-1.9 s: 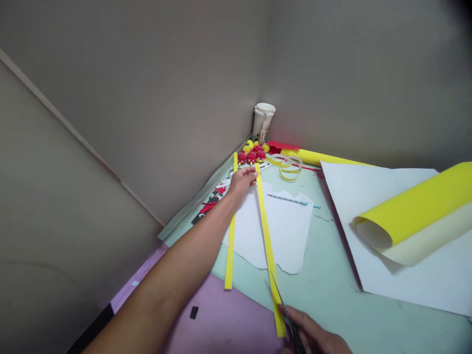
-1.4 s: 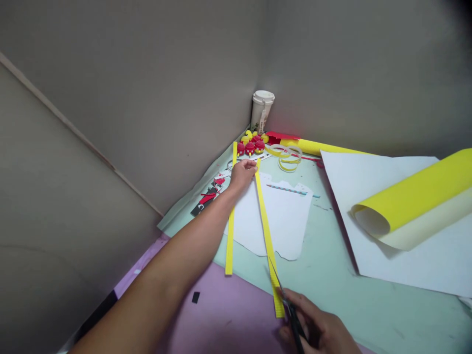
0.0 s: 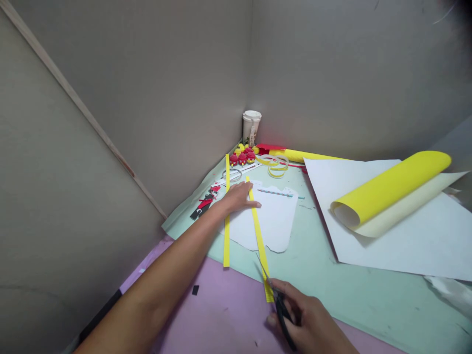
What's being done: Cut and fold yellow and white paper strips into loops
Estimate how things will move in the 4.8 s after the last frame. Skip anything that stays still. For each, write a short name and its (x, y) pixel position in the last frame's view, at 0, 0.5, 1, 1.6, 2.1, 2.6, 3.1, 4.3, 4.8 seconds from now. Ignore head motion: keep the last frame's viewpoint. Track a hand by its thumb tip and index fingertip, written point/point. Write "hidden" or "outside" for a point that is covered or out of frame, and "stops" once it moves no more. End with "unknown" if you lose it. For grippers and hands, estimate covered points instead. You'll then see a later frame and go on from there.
black-handled scissors: (274, 291) (272, 289) (271, 289) (271, 285) (271, 285) (281, 281) (292, 247) (257, 288) (258, 283)
long yellow paper strip: (260, 239) (259, 235) (260, 235) (260, 235) (259, 233) (261, 226) stops
left hand: (260, 206)/(255, 189) (260, 202)/(254, 194) (261, 215)/(256, 198) (261, 213)/(257, 200) (264, 229)/(261, 203) (264, 233)/(259, 201) stops
right hand: (273, 322)/(263, 288) (272, 319)/(263, 283) (271, 321)/(263, 284) (271, 319)/(265, 283) (271, 320)/(264, 285) (280, 314)/(273, 280) (301, 280)/(304, 253) (284, 303)/(262, 279) (285, 304)/(264, 277)

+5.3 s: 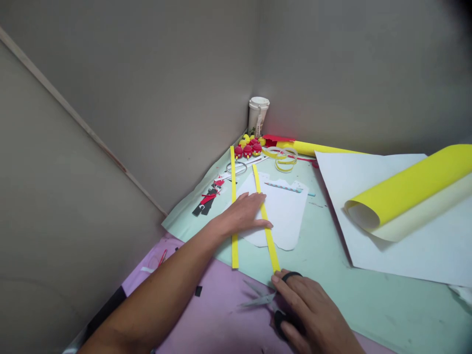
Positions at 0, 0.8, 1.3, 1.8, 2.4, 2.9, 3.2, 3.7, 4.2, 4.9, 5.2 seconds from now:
black-handled scissors: (272, 300) (329, 256) (320, 251) stops
curled yellow paper strip: (286, 164) (286, 164) (286, 164) (281, 163) (284, 157) (279, 188) (287, 187) (309, 182) (319, 196) (312, 213) (304, 220)
left hand: (274, 224)/(270, 200) (274, 228)/(268, 198) (273, 228)/(266, 199) (272, 228)/(265, 199) (272, 228)/(265, 200) (278, 208)/(275, 191) (281, 215)/(280, 211) (286, 222)/(286, 223) (282, 235)/(294, 233) (269, 270)/(282, 265) (268, 295)/(277, 289)
right hand: (293, 310)/(271, 281) (329, 267)/(333, 252) (328, 241)/(331, 229) (283, 167)/(281, 168) (285, 168)/(281, 168) (282, 189)/(283, 182) (290, 187)/(293, 176) (327, 169)/(332, 158) (353, 166)/(359, 159) (350, 167)/(356, 160) (331, 170)/(332, 164)

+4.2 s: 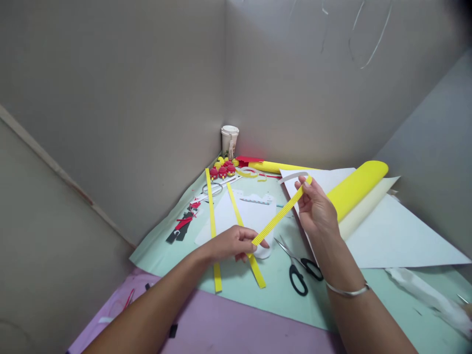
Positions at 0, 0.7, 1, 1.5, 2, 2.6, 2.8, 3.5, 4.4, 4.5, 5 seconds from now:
curled yellow paper strip: (284, 210) (281, 226) (275, 234) (277, 235) (278, 233) (277, 233) (276, 231) (275, 231) (274, 237) (274, 238) (268, 233)
left hand: (257, 251)/(268, 248) (248, 289)/(260, 282) (248, 316)/(257, 309) (253, 317)/(258, 314) (254, 316)/(259, 316) (251, 315)/(259, 312) (250, 308)/(263, 301) (262, 283)/(267, 297) (256, 309)/(267, 317) (255, 315)/(269, 316) (262, 262)/(277, 273)
right hand: (304, 183)/(308, 178) (304, 184)/(307, 178) (291, 188)/(292, 182) (290, 190)/(291, 184) (291, 190)/(293, 188) (293, 188)/(294, 189) (293, 188)/(293, 189) (294, 187)/(295, 189) (292, 187)/(290, 190) (291, 187)/(289, 190) (278, 192)/(278, 192)

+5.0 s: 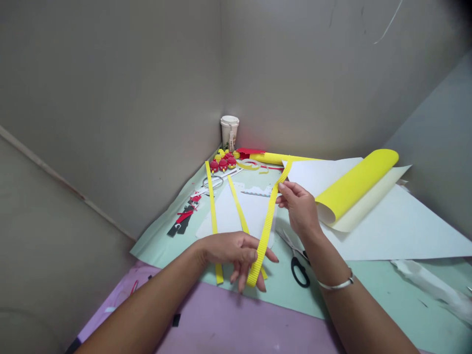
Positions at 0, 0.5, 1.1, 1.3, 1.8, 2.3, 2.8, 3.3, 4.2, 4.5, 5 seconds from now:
long yellow paper strip: (245, 224) (245, 224) (245, 224) (245, 224) (245, 224) (245, 224) (245, 224) (245, 224) (245, 224) (245, 224) (238, 233)
curled yellow paper strip: (268, 226) (266, 228) (267, 235) (264, 239) (255, 251) (252, 256) (257, 257) (260, 256) (246, 232) stops
left hand: (260, 256)/(277, 266) (266, 253)/(276, 257) (271, 256)/(280, 264) (267, 235)/(273, 244) (258, 218)/(256, 226) (262, 231)/(255, 237) (266, 238)/(262, 238) (266, 246)/(264, 241) (239, 205)/(237, 208) stops
right hand: (279, 184)/(278, 184) (276, 186)/(276, 186) (271, 190)/(269, 192) (267, 192)/(266, 194) (253, 203)/(253, 205) (261, 197)/(258, 203) (267, 194)/(263, 200) (269, 194)/(267, 202) (245, 221)/(247, 228) (247, 220)/(248, 227) (244, 227)/(249, 233)

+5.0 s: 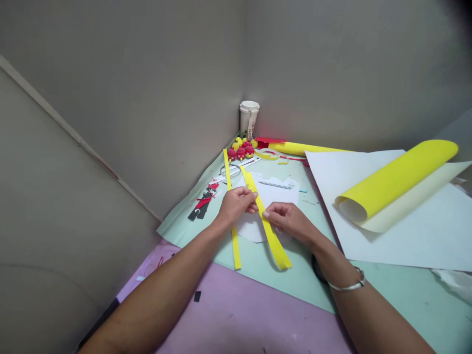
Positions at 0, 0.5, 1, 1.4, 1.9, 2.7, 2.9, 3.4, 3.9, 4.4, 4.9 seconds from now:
long yellow paper strip: (263, 220) (239, 227) (241, 228) (240, 225) (238, 225) (277, 206) (285, 201) (286, 200) (279, 185) (267, 183) (271, 185)
curled yellow paper strip: (268, 222) (267, 221) (266, 221) (276, 208) (274, 208) (290, 214) (296, 214) (306, 183) (315, 182) (300, 186) (282, 193)
left hand: (259, 195)/(254, 198) (258, 189)/(254, 194) (261, 192)/(258, 197) (249, 207)/(239, 205) (246, 207)/(239, 204) (271, 205)/(272, 205) (280, 213)/(278, 210) (270, 198)/(272, 208) (254, 184)/(260, 196) (263, 194)/(263, 194) (269, 195)/(272, 198)
right hand: (264, 215)/(268, 222) (265, 216)/(266, 219) (265, 218)/(265, 220) (276, 201)/(277, 205) (273, 203)/(275, 211) (279, 195)/(275, 200) (290, 187)/(286, 190) (309, 182)/(307, 183) (319, 181)/(319, 183) (303, 182)/(301, 187) (280, 195)/(276, 193)

